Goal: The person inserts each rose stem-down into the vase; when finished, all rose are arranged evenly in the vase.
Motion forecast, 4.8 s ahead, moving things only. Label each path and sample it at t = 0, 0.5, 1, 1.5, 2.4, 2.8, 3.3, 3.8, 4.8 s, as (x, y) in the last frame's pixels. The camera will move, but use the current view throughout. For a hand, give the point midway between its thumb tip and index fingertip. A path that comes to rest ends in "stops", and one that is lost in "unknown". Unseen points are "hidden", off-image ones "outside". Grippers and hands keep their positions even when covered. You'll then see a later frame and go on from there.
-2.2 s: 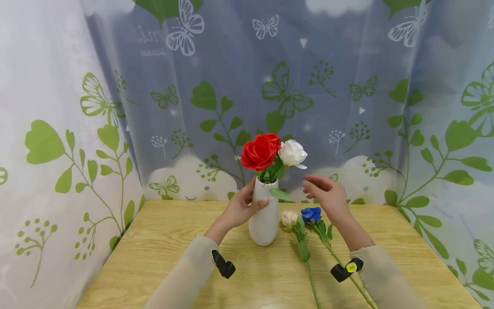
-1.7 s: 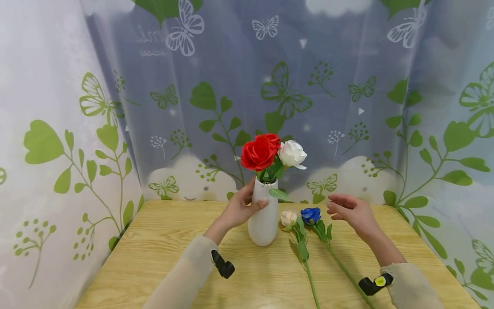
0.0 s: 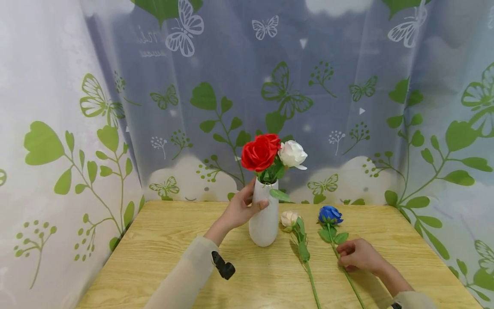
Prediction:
blue rose: (332, 235) (335, 233) (338, 202) (347, 178) (366, 156) (352, 148) (323, 143) (304, 148) (299, 150)
right hand: (334, 251) (335, 242) (331, 216) (332, 193) (327, 163) (312, 160) (292, 163) (277, 176) (284, 165)

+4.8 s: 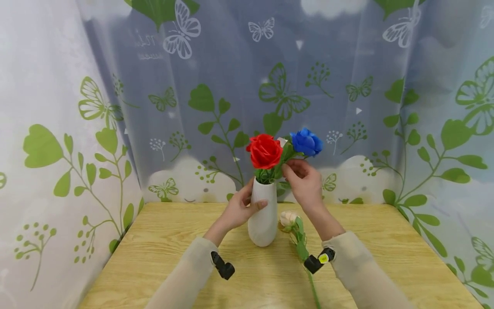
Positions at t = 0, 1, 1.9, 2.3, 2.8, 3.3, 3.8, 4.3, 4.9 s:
cream rose: (299, 241) (299, 241) (299, 241) (299, 241) (299, 241) (299, 240) (299, 240) (300, 239) (298, 227)
right hand: (281, 165) (277, 172) (295, 179) (302, 194) (302, 218) (300, 235) (299, 239) (299, 236) (296, 223)

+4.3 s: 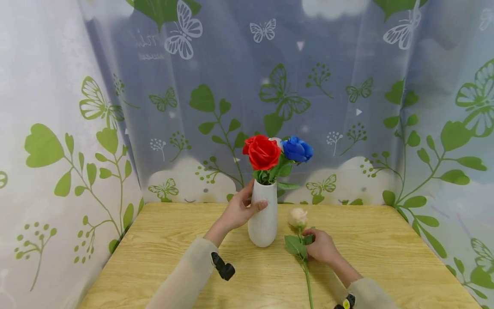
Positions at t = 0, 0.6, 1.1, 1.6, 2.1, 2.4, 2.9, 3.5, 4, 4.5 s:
cream rose: (300, 239) (298, 228) (300, 216) (298, 210) (295, 200) (298, 187) (319, 163) (343, 150) (339, 147) (340, 146)
right hand: (299, 237) (296, 223) (297, 210) (295, 204) (292, 196) (296, 189) (317, 165) (333, 153) stops

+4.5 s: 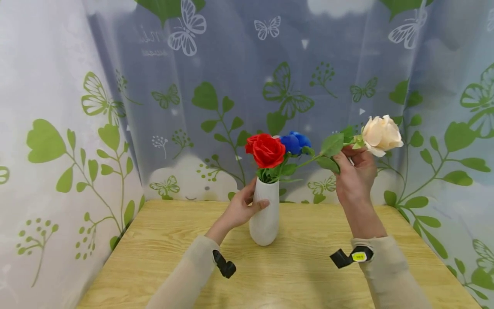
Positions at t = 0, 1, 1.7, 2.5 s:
cream rose: (345, 146) (310, 153) (297, 150) hidden
right hand: (333, 152) (299, 151) (287, 155) unknown

